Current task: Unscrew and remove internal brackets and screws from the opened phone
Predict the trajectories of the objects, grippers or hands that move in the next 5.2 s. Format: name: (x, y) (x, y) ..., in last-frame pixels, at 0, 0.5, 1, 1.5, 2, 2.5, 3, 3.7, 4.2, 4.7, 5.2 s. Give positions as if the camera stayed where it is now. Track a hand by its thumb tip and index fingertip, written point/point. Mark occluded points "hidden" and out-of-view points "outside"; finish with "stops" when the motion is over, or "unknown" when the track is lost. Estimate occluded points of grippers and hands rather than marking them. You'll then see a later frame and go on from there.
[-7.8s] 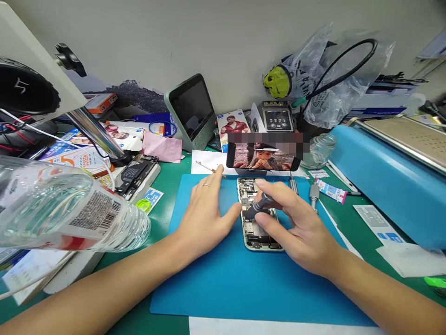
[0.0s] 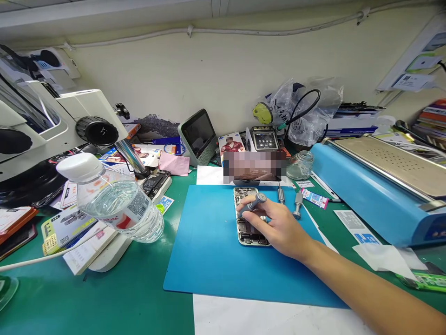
gray precision screwdriver: (253, 204) (253, 204) (253, 204) (255, 197) (252, 197) (253, 196) (259, 205) (261, 195) (263, 192) (267, 189) (258, 205)
lit cigarette: hidden hidden (203, 253) (197, 174) (205, 178) (206, 177) (198, 174) (197, 176) (196, 178) (198, 179) (199, 179)
right hand: (245, 211)/(240, 207) (244, 211)/(239, 208) (245, 210)/(240, 207) (245, 202)/(244, 198) (242, 201)/(241, 196) (243, 199)/(242, 194) (249, 209)/(241, 192) (251, 203)/(255, 176) (254, 201)/(267, 169) (257, 198)/(267, 172) (251, 210)/(253, 187)

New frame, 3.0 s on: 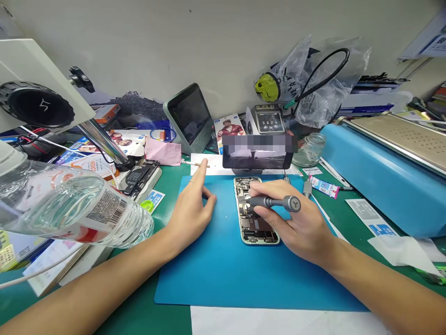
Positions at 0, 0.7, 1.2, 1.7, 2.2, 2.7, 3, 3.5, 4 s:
gray precision screwdriver: (272, 202) (273, 189) (277, 185) (281, 181) (267, 200) (267, 197) (267, 201) (265, 206) (271, 205)
lit cigarette: (192, 164) (191, 166) (190, 168) (193, 169) (194, 170) (193, 169) (195, 169) (199, 170) (201, 171)
left hand: (213, 195)/(206, 159) (213, 199)/(206, 161) (215, 203)/(204, 161) (224, 206)/(208, 162) (228, 207)/(211, 162) (227, 206)/(210, 162) (231, 207)/(210, 162) (239, 208)/(214, 161) (238, 212)/(215, 166)
right hand: (257, 206)/(248, 186) (259, 198)/(265, 165) (263, 196)/(285, 156) (267, 192)/(283, 159) (259, 206)/(262, 179) (260, 206)/(263, 167) (261, 212)/(267, 184) (261, 217)/(268, 188) (266, 216)/(275, 186)

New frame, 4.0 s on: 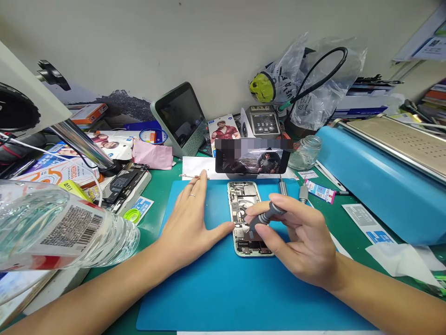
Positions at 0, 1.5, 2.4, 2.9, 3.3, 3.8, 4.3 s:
gray precision screwdriver: (264, 217) (246, 221) stops
right hand: (260, 227)/(269, 197) (247, 231)/(247, 202) (245, 236)/(244, 213) (243, 230)/(241, 204) (244, 231)/(241, 208) stops

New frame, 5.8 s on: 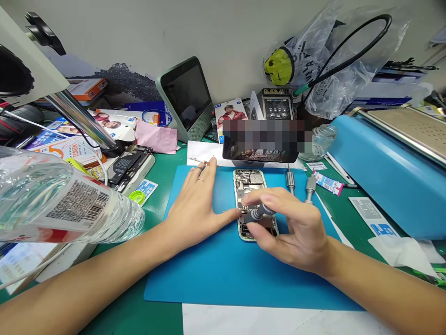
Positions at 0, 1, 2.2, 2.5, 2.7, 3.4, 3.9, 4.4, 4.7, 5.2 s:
gray precision screwdriver: (256, 214) (258, 206) (268, 194) (264, 195) (263, 195) (262, 197) (281, 194) (280, 199) (277, 199) (271, 202)
lit cigarette: (199, 161) (199, 161) (190, 154) (195, 156) (202, 161) (207, 162) (193, 162) stops
left hand: (239, 208)/(217, 158) (240, 208)/(218, 157) (218, 199)/(207, 145) (221, 209)/(218, 150) (229, 213)/(226, 156) (229, 209)/(234, 159) (213, 205)/(215, 157) (218, 206)/(216, 157) (217, 200)/(212, 154) (225, 206)/(217, 153)
right hand: (251, 221)/(258, 201) (251, 215)/(255, 188) (258, 203)/(280, 177) (251, 202)/(267, 185) (251, 201)/(265, 188) (249, 203)/(259, 189) (270, 198)/(288, 177) (268, 202)/(278, 178) (267, 201)/(275, 180) (260, 205)/(268, 185)

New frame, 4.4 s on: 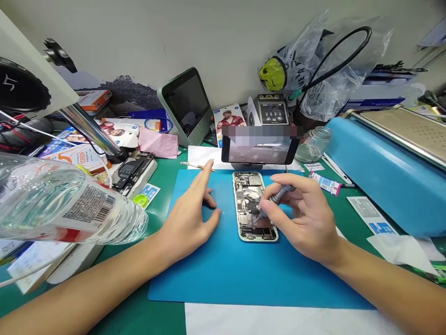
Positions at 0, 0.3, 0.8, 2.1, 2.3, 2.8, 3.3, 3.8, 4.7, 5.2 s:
gray precision screwdriver: (275, 199) (273, 199) (266, 202) (267, 201) (267, 201) (265, 200) (262, 199) (260, 198) (265, 195) (268, 194)
lit cigarette: (195, 166) (192, 164) (195, 164) (201, 165) stops
left hand: (218, 207)/(214, 161) (216, 202)/(211, 158) (224, 207)/(215, 157) (236, 215)/(222, 161) (235, 216)/(222, 162) (236, 218)/(225, 161) (238, 219)/(225, 162) (239, 220)/(226, 162) (235, 217)/(227, 162) (233, 217)/(225, 161)
right hand: (264, 202)/(272, 179) (263, 202)/(270, 181) (257, 205)/(263, 186) (259, 205)/(265, 183) (259, 205)/(266, 184) (258, 203)/(265, 181) (255, 202)/(262, 181) (252, 202)/(260, 182) (256, 199)/(266, 178) (259, 198)/(271, 177)

